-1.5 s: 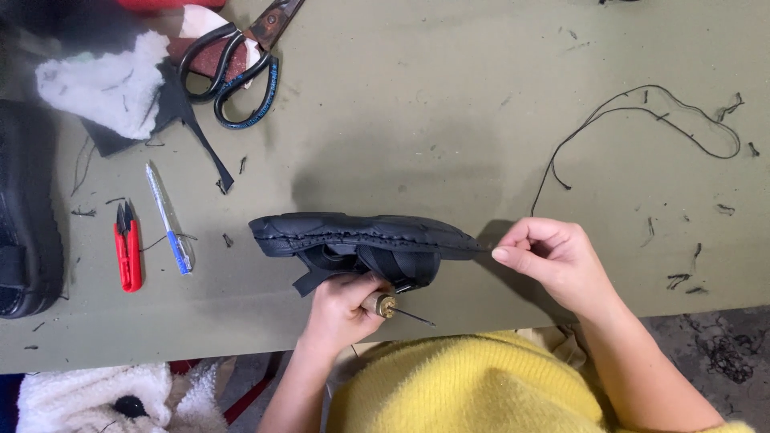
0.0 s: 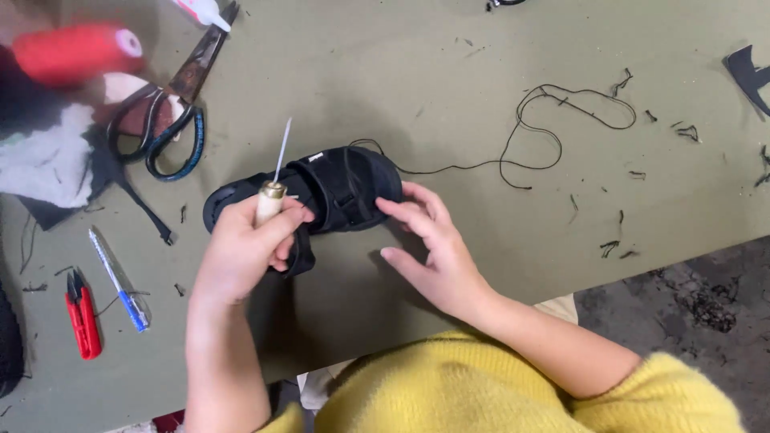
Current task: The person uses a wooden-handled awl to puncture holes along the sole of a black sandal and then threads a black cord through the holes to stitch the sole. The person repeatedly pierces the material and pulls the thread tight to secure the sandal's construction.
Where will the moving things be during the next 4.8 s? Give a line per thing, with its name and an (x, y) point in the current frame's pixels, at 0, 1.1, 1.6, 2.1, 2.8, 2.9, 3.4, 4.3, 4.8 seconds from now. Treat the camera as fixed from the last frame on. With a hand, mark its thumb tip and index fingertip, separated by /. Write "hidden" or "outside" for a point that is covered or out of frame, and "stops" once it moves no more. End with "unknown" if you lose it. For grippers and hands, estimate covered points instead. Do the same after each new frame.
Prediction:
black sandal: (310, 196) (292, 226) (294, 224) (300, 224) (293, 224) (294, 223) (277, 209) stops
wooden-handled awl: (272, 196) (108, 271) (316, 274) (344, 262) (339, 252) (338, 251) (322, 241) (282, 266) (297, 271)
left hand: (301, 215)/(305, 215) (144, 272)/(113, 268) (304, 304)/(298, 276) (344, 280)/(322, 286) (335, 274)/(316, 250) (334, 273)/(313, 250) (314, 259)/(305, 236) (283, 279)/(245, 277) (295, 283)/(265, 277)
right hand: (390, 249)/(382, 199) (402, 230)/(389, 182) (382, 263)/(345, 181) (381, 262)/(347, 186) (382, 263)/(350, 189) (381, 262)/(351, 189) (389, 289)/(390, 233) (409, 303)/(382, 237) (406, 296)/(378, 244)

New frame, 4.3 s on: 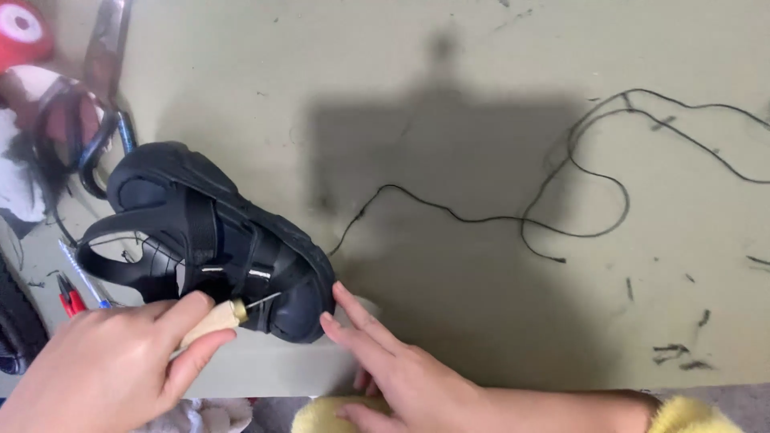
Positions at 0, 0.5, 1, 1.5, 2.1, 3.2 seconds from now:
wooden-handled awl: (224, 316) (241, 321) (248, 321) (240, 320) (234, 300) (259, 313)
left hand: (220, 338)/(178, 334) (234, 342)/(201, 333) (243, 337)/(206, 331) (234, 343)/(204, 336) (223, 315)/(193, 339) (260, 333)/(222, 340)
right hand: (347, 408)/(323, 318) (348, 394)/(325, 315) (350, 388)/(327, 314) (342, 395)/(317, 319) (322, 403)/(308, 313) (335, 383)/(314, 307)

